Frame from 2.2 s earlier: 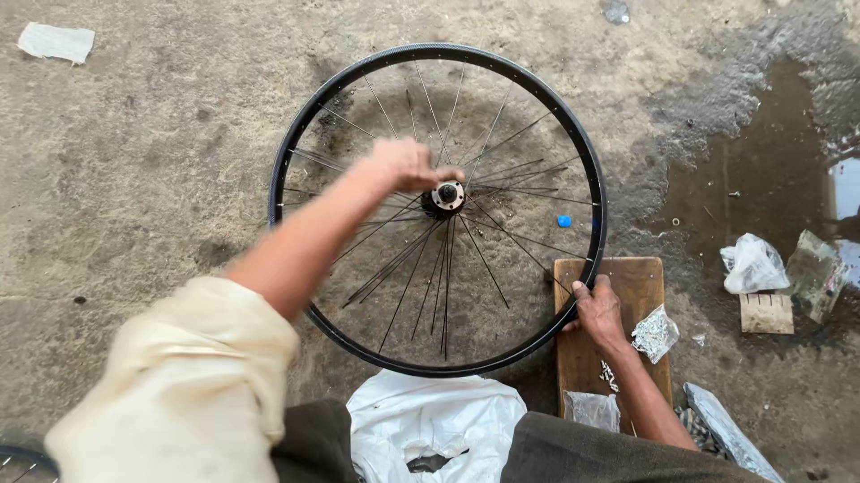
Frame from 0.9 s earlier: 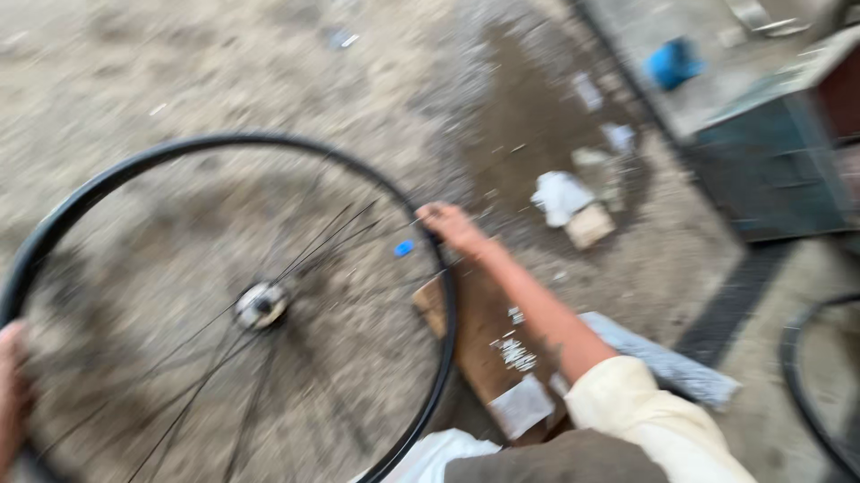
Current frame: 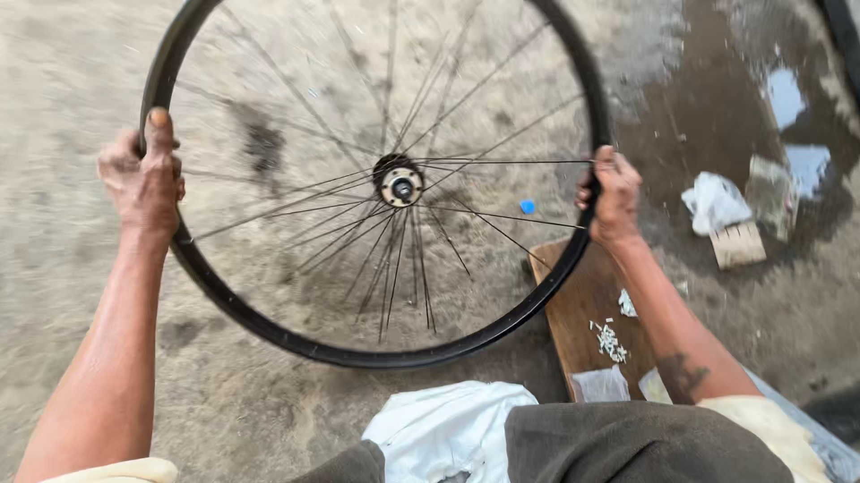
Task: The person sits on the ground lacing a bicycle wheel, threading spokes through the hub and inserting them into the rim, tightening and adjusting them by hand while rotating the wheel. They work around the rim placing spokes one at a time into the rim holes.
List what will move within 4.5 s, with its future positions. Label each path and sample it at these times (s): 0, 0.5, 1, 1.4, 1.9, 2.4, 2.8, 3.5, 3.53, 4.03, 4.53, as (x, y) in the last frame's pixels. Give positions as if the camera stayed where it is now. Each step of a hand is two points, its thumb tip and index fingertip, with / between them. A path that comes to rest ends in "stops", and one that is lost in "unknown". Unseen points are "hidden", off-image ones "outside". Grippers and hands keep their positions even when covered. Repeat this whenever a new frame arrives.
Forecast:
black bicycle wheel with hub and spokes: (396, 178) (403, 118) (418, 175) (421, 186) (403, 214) (404, 244) (375, 262) (384, 294) (385, 295) (396, 303) (376, 265)
left hand: (158, 109)/(171, 150) outside (105, 123)/(81, 88) (154, 26)/(106, 28) (158, 62)/(117, 54) outside outside outside outside outside outside
right hand: (609, 144)/(591, 159) (717, 119)/(683, 124) (651, 168)/(661, 126) (695, 177)/(699, 144) (708, 180)/(744, 87) (685, 160)/(717, 148) (599, 315)/(622, 223) (667, 368)/(577, 326) (665, 373)/(579, 330) (664, 365)/(589, 318) (660, 428)/(618, 326)

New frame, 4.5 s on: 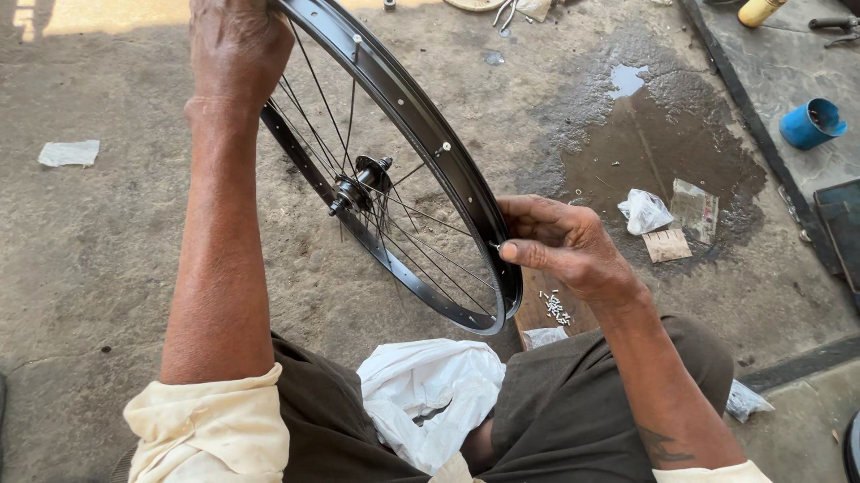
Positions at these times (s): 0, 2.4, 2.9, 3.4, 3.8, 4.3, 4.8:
black bicycle wheel with hub and spokes: (364, 182) (359, 165) (353, 164) (358, 159) (383, 163) (382, 172) (383, 176)
right hand: (509, 252)/(491, 207) (510, 264)/(492, 246) (501, 262)/(481, 247) (506, 253)/(496, 243) (525, 144)/(499, 140) (512, 163)/(493, 157) (528, 91)/(502, 88)

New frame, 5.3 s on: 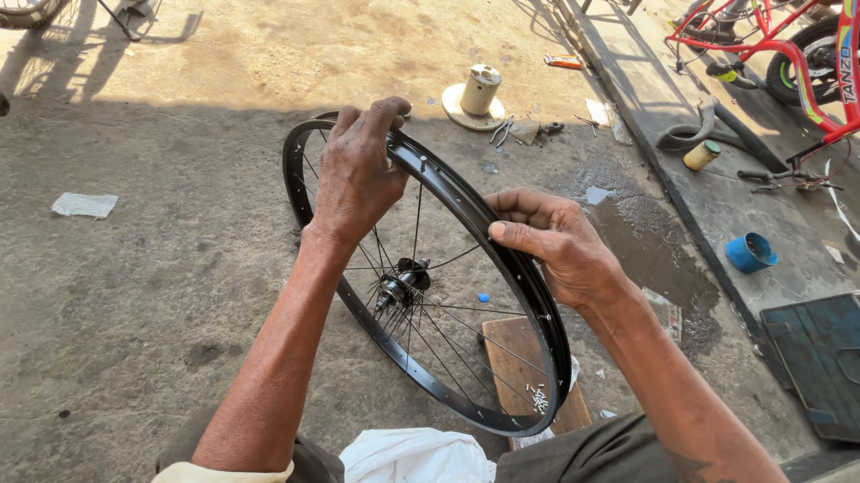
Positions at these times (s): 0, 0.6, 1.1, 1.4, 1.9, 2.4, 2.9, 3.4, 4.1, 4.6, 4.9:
black bicycle wheel with hub and spokes: (406, 282) (412, 290) (422, 290) (427, 294) (433, 301) (404, 273) (397, 266) (403, 268) (408, 269) stops
left hand: (407, 153)/(403, 104) (431, 175)/(437, 115) (454, 204)/(468, 133) (463, 214)/(480, 143) (396, 215)/(382, 170) (421, 223)/(393, 192) (394, 225)/(378, 197) (386, 233)/(364, 194) (401, 244)/(376, 212) (343, 171)/(353, 186) (313, 132)/(357, 178)
right hand: (495, 229)/(481, 209) (461, 238)/(470, 179) (486, 249)/(497, 210) (495, 260)/(497, 225) (531, 271)/(533, 211) (497, 260)/(497, 217) (482, 272)/(476, 232) (513, 254)/(505, 209) (477, 240)/(451, 204) (496, 225)/(476, 194) (504, 217)/(484, 192)

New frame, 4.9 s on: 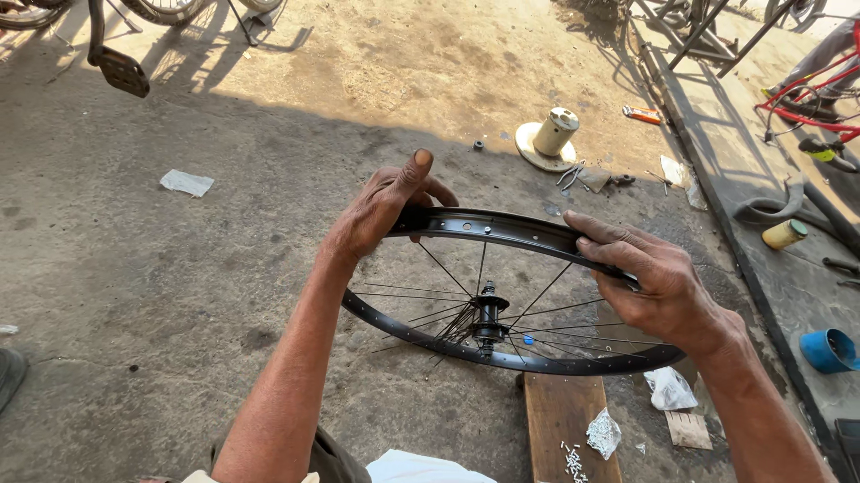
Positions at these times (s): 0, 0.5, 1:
left hand: (425, 163)/(447, 208) (418, 224)/(414, 232) (453, 249)/(430, 263)
right hand: (592, 274)/(580, 246) (599, 271)/(594, 244) (626, 285)/(631, 259)

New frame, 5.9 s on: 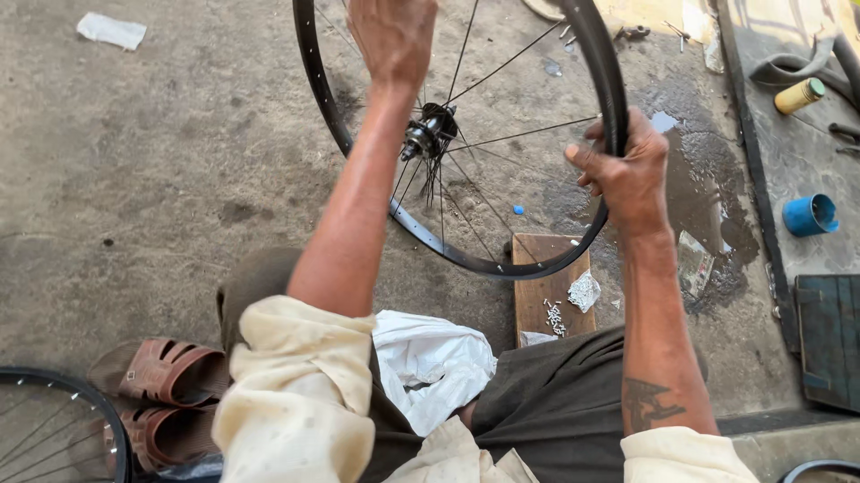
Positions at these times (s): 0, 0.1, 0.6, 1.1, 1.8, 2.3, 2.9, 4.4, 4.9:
black bicycle wheel with hub and spokes: (434, 130) (435, 126) (425, 97) (429, 86) (428, 98) (420, 79) (432, 72) (436, 64) hidden
right hand: (570, 144)/(591, 136) (573, 130)/(593, 121) (569, 53)/(585, 39) (571, 26)/(582, 14) (612, 24)/(607, 44) (592, 4)/(585, 25) (572, 1)/(563, 22) (526, 58)/(521, 72) (568, 256)/(567, 255)

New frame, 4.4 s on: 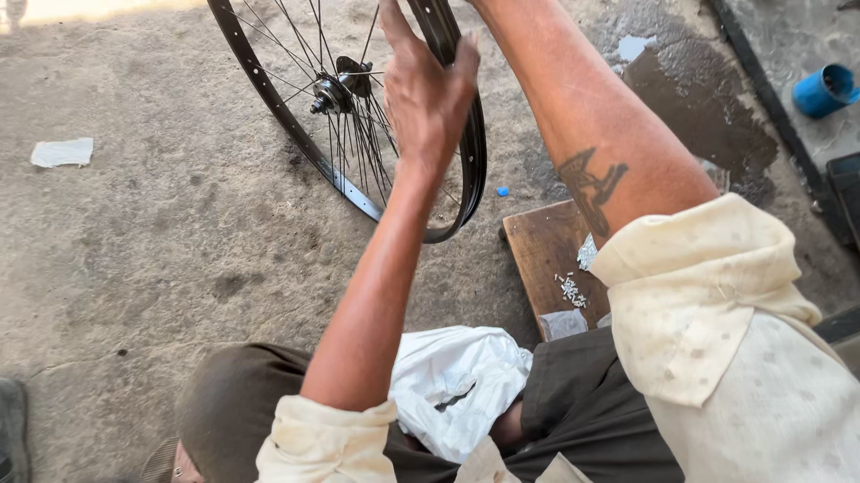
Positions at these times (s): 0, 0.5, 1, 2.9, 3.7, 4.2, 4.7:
black bicycle wheel with hub and spokes: (344, 87) hidden hidden (321, 75) (344, 78) (339, 87) (334, 84)
small silver spoke nipple: hidden hidden hidden (438, 185) (500, 141) (491, 130) (488, 108)
right hand: (431, 48)/(432, 64) (565, 221)/(564, 221) (546, 280)/(550, 272) (439, 189)/(442, 181) (511, 147)/(507, 144) (500, 137)/(498, 137) (495, 112)/(493, 113)

